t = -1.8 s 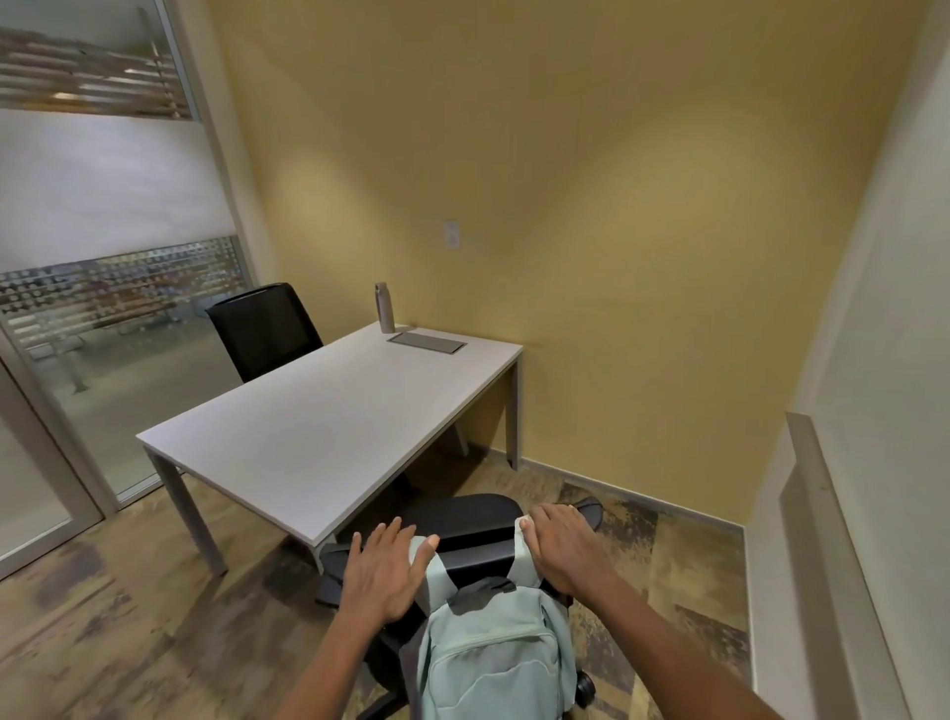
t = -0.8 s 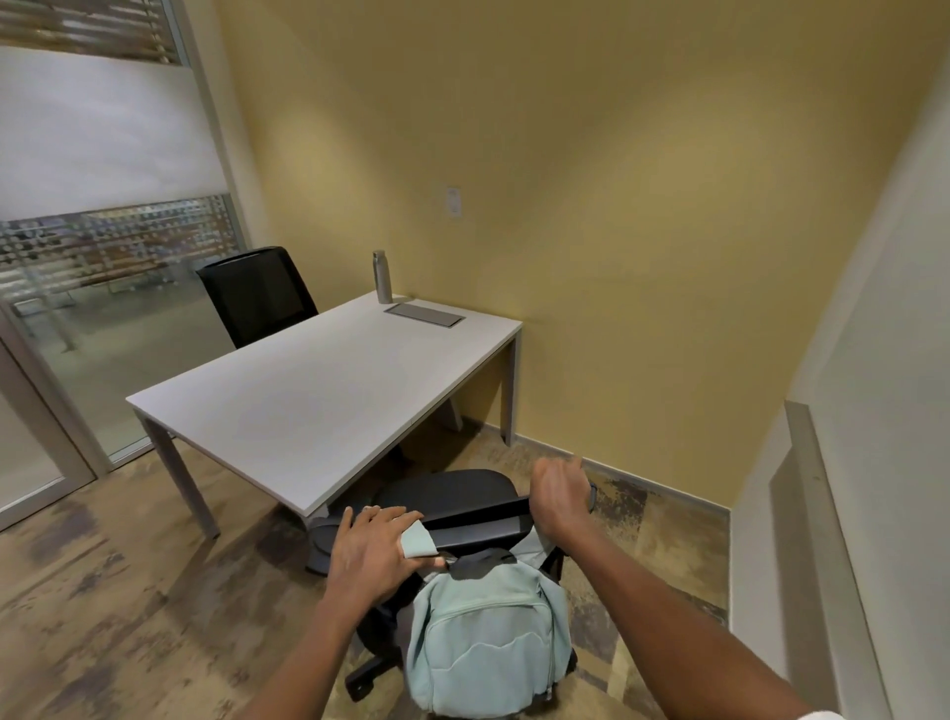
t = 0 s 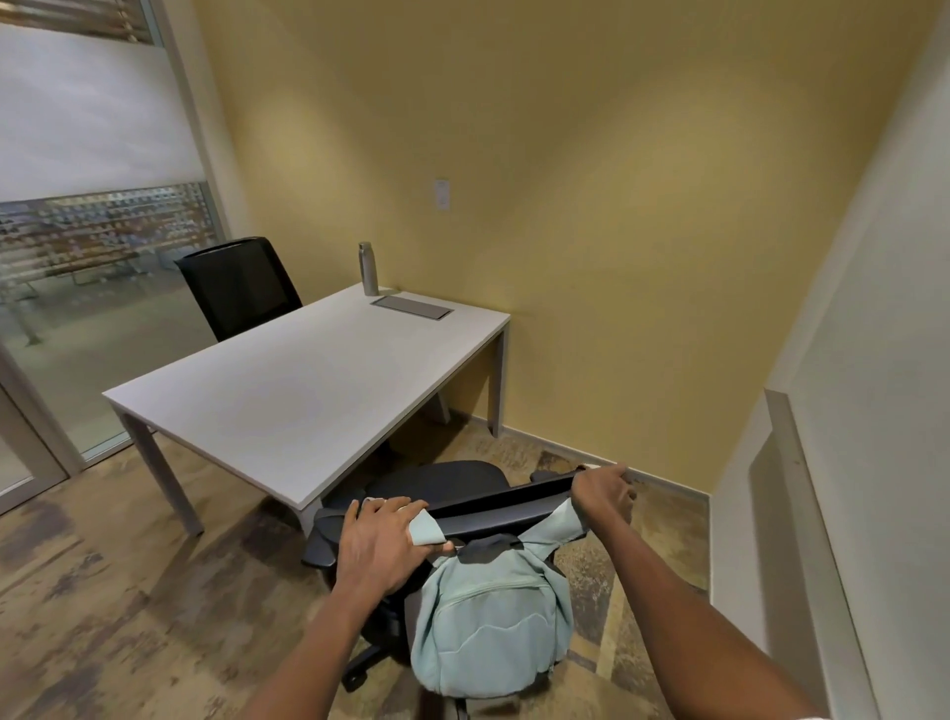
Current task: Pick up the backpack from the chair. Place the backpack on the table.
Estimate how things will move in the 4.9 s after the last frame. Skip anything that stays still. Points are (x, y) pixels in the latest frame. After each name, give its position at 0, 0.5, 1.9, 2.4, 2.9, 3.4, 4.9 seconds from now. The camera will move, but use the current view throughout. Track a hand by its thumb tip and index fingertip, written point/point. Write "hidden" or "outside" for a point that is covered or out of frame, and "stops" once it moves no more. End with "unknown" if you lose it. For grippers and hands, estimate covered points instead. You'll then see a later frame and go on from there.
mint green backpack: (490, 619) (452, 664) (453, 685) (430, 691) (442, 716) outside (735, 373)
left hand: (452, 542)/(424, 501) (453, 542)/(427, 507) (457, 524)/(421, 497) (317, 515)/(321, 531) (411, 646)/(405, 641) (529, 610)/(527, 627) (701, 274)/(692, 290)
right hand: (593, 481)/(617, 482) (576, 518)/(581, 531) (485, 591)/(478, 607) (461, 587)/(453, 597) (489, 599)/(480, 615) (610, 594)/(609, 611) (797, 319)/(820, 326)

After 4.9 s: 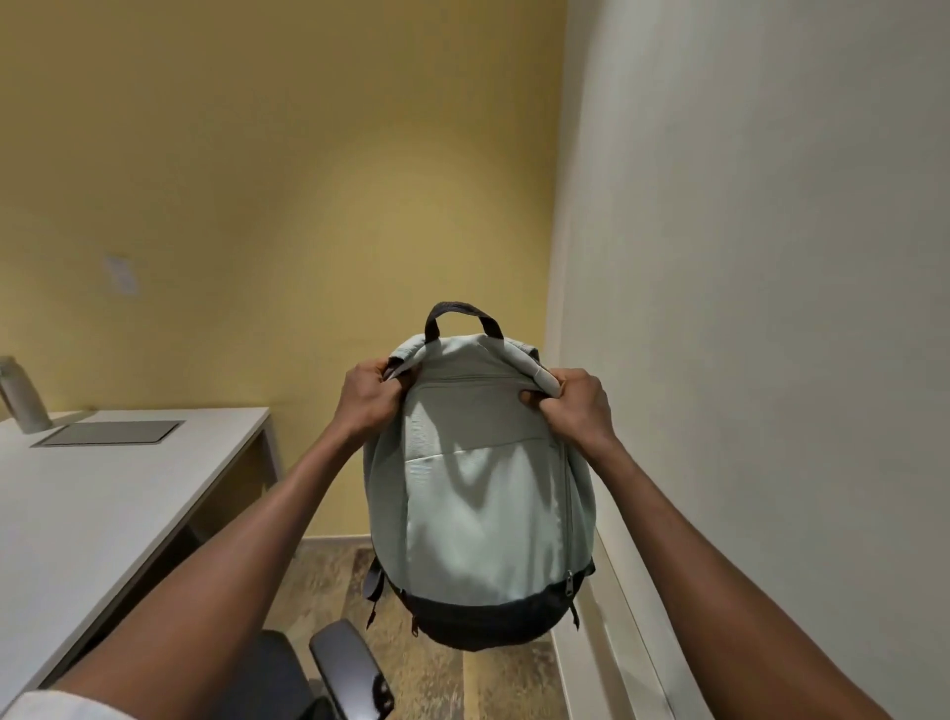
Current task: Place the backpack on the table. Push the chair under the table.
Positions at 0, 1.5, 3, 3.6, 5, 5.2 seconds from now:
mint green backpack: (478, 487) (321, 333) (202, 355) (202, 362) stops
left hand: (413, 365)/(411, 384) (272, 286)/(276, 284) (168, 311)/(164, 316) (166, 332)/(156, 368) (226, 327)/(202, 319) (246, 326)/(222, 318)
right hand: (524, 398)/(546, 406) (332, 287)/(335, 289) (216, 323)/(220, 326) (212, 353)/(199, 342) (260, 321)/(259, 308) (277, 320)/(275, 306)

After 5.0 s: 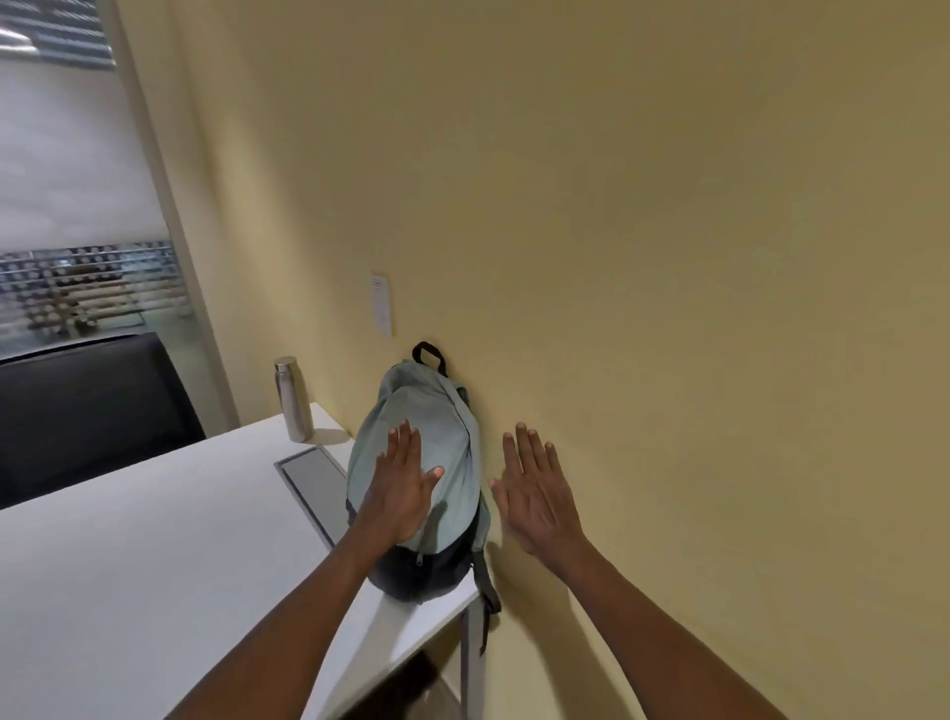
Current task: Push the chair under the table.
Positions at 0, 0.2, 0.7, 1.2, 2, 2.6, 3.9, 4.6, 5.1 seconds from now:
left hand: (434, 465)/(408, 430) (456, 494)/(427, 453) (490, 552)/(456, 492) outside/(388, 619) outside unknown
right hand: (497, 479)/(512, 440) (526, 502)/(541, 456) (579, 561)/(595, 499) outside/(600, 634) outside unknown

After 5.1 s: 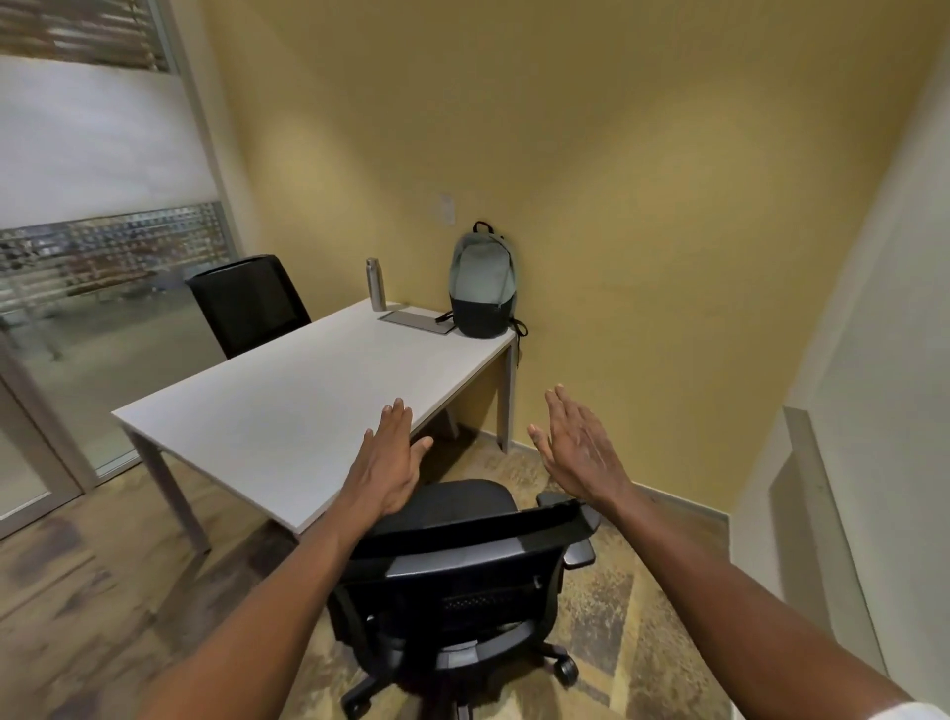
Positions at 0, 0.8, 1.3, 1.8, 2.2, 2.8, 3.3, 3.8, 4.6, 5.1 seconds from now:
black office chair: (453, 586) (439, 580) (431, 577) (452, 555) (494, 527) (550, 471) (544, 434) (523, 407) (516, 376) (506, 373)
left hand: (428, 431)/(410, 400) (419, 556)/(394, 505) (409, 551)/(390, 510) (447, 527)/(423, 487) (492, 494)/(459, 463) (545, 444)/(508, 426) (534, 416)/(500, 407) (527, 388)/(489, 388) (523, 354)/(488, 370) (528, 345)/(488, 356)
right hand: (533, 421)/(552, 386) (493, 537)/(526, 497) (478, 549)/(532, 529) (513, 523)/(561, 507) (552, 491)/(585, 474) (596, 442)/(615, 421) (581, 412)/(594, 395) (568, 383)/(574, 367) (552, 338)/(556, 327) (548, 335)/(564, 329)

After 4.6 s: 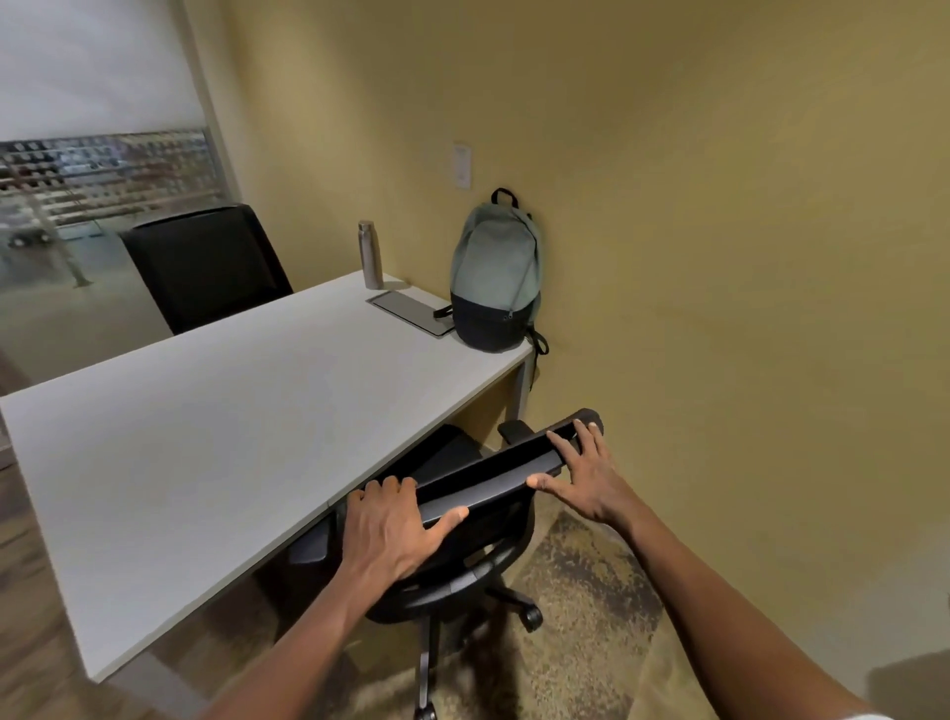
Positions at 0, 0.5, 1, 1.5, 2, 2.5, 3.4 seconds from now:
black office chair: (450, 534) (443, 508) (429, 488) (416, 473) (396, 462) (387, 455) (388, 471)
left hand: (462, 507)/(407, 506) (480, 480)/(425, 464) (466, 454)/(417, 449) (452, 438)/(406, 443) (428, 427)/(384, 436) (418, 418)/(375, 428) (403, 410)/(380, 410)
right hand: (529, 472)/(551, 428) (534, 441)/(567, 428) (497, 425)/(545, 387) (483, 412)/(520, 379) (459, 402)/(503, 367) (448, 394)/(488, 362) (448, 403)/(473, 381)

